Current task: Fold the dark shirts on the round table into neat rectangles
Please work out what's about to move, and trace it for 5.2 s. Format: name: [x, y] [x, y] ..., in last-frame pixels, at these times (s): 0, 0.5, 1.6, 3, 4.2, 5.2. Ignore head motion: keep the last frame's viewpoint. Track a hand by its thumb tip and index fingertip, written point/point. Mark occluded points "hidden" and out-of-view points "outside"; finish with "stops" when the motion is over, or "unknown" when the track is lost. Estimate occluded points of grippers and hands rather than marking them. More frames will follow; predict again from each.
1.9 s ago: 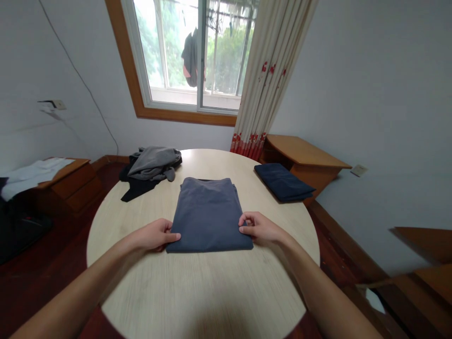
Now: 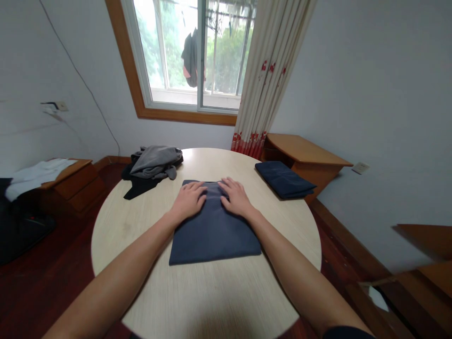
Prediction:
slate blue collared shirt: [213, 224] [212, 222] [210, 198] [208, 192] [210, 205] [200, 200]
left hand: [203, 197]/[206, 189] [199, 197]/[195, 186] [212, 208]/[213, 198] [189, 190]/[183, 182] [202, 200]/[198, 190] [168, 192]/[173, 184]
right hand: [223, 199]/[218, 185] [226, 195]/[228, 185] [213, 205]/[211, 194] [231, 190]/[235, 184] [220, 198]/[222, 187] [226, 196]/[226, 193]

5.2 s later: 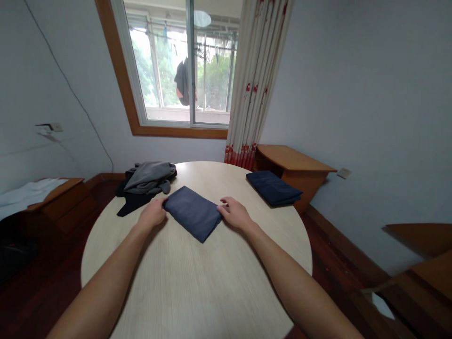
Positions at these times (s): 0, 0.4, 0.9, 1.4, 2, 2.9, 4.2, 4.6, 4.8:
slate blue collared shirt: [194, 213] [199, 239] [206, 246] [249, 204] [278, 181] [274, 183] stops
gray printed T-shirt: [150, 176] [150, 176] [150, 176] [150, 176] [150, 176] [150, 176] [165, 184] [193, 200] [199, 210]
left hand: [162, 206]/[167, 198] [177, 210]/[174, 208] [194, 201]/[186, 186] [242, 222]/[242, 212] [246, 197]/[244, 203] [146, 192]/[139, 187] [177, 202]/[182, 198] [211, 222]/[222, 214] [212, 229]/[216, 221]
right hand: [219, 207]/[219, 205] [215, 227]/[225, 232] [215, 212]/[209, 208] [256, 174]/[256, 168] [245, 179]/[248, 180] [220, 216]/[219, 210] [218, 208]/[215, 208] [227, 195]/[221, 194] [217, 209]/[217, 198]

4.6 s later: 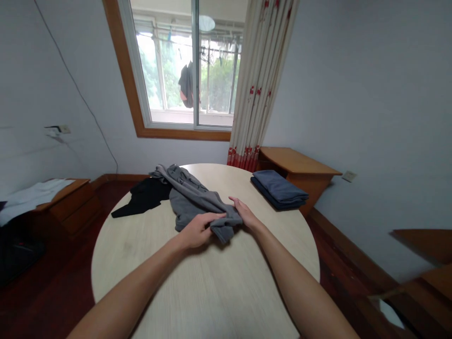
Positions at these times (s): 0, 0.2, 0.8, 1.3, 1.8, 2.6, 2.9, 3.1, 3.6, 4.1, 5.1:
gray printed T-shirt: [199, 203] [205, 214] [200, 224] [197, 228] [220, 200] [220, 217] [217, 219] [215, 211] [209, 212] [208, 213] [202, 228]
black garment: [145, 196] [145, 196] [148, 197] [150, 192] [149, 188] [155, 189] stops
left hand: [218, 226]/[229, 218] [219, 233]/[223, 225] [171, 202]/[165, 189] [173, 197]/[168, 190] [169, 188]/[161, 182] [210, 219]/[206, 202] [202, 214]/[205, 210] [180, 193]/[184, 191] [181, 202]/[187, 202] [165, 221]/[175, 204] [137, 175]/[148, 174]
right hand: [233, 199]/[226, 198] [223, 213]/[223, 201] [214, 225]/[209, 219] [198, 233]/[188, 226] [244, 213]/[239, 210] [219, 224]/[215, 217] [225, 219]/[222, 211] [245, 200]/[243, 197] [249, 197]/[249, 195] [245, 206]/[243, 206] [237, 227]/[230, 218]

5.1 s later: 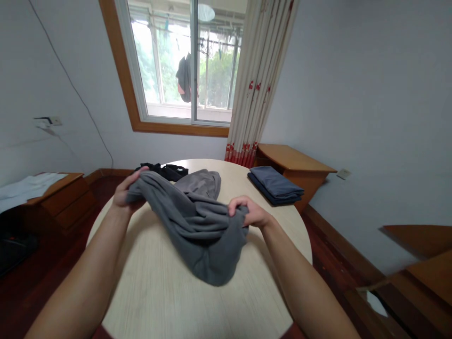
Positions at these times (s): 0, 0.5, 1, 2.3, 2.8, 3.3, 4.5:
gray printed T-shirt: [198, 220] [208, 211] [207, 212] [207, 213] [211, 213] [210, 203] [207, 191]
right hand: [233, 219]/[226, 211] [241, 199]/[240, 183] [239, 204]/[236, 195] [246, 203]/[246, 195] [245, 197]/[248, 193] [236, 208]/[227, 194] [224, 204]/[220, 201]

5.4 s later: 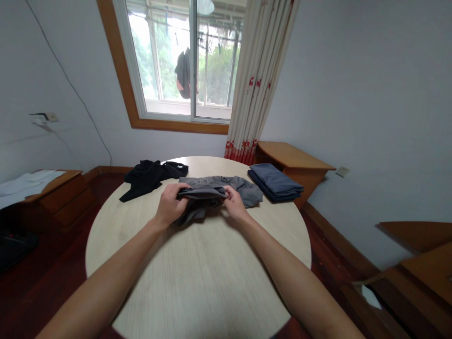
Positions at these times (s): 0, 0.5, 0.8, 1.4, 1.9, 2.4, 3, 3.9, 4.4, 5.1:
gray printed T-shirt: [212, 195] [215, 207] [210, 253] [213, 254] [198, 253] [199, 254] [201, 249] [203, 253] [199, 256] [201, 257]
left hand: [189, 196]/[192, 191] [182, 202]/[181, 204] [146, 190]/[161, 200] [175, 189]/[175, 182] [131, 180]/[132, 175] [172, 194]/[169, 193] unknown
right hand: [215, 196]/[216, 192] [243, 206]/[237, 198] [262, 192]/[249, 186] [249, 196]/[246, 193] [266, 188]/[266, 180] [235, 199]/[236, 186] [263, 189]/[263, 185] [244, 200]/[238, 187] [250, 195]/[248, 198] [242, 205]/[242, 192]

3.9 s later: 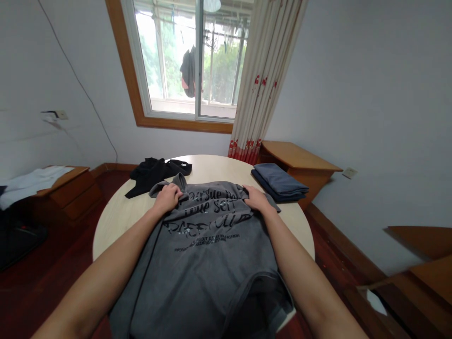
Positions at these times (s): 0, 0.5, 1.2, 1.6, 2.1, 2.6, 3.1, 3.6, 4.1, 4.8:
gray printed T-shirt: [205, 250] [202, 253] [203, 254] [204, 248] [203, 253] [203, 253] [204, 248] [207, 238] [212, 213] [208, 208]
left hand: [180, 191]/[179, 194] [130, 171]/[131, 168] [183, 201]/[179, 198] [171, 181]/[175, 180] [184, 196]/[181, 199] [182, 205]/[181, 203] [157, 181]/[160, 177] [147, 165]/[148, 168] [176, 143]/[167, 130] [185, 221]/[185, 209]
right hand: [247, 199]/[242, 186] [254, 194]/[251, 198] [245, 204]/[245, 191] [265, 187]/[265, 183] [261, 187]/[260, 183] [261, 188]/[259, 184] [268, 185]/[265, 180] [283, 171]/[287, 165] unknown

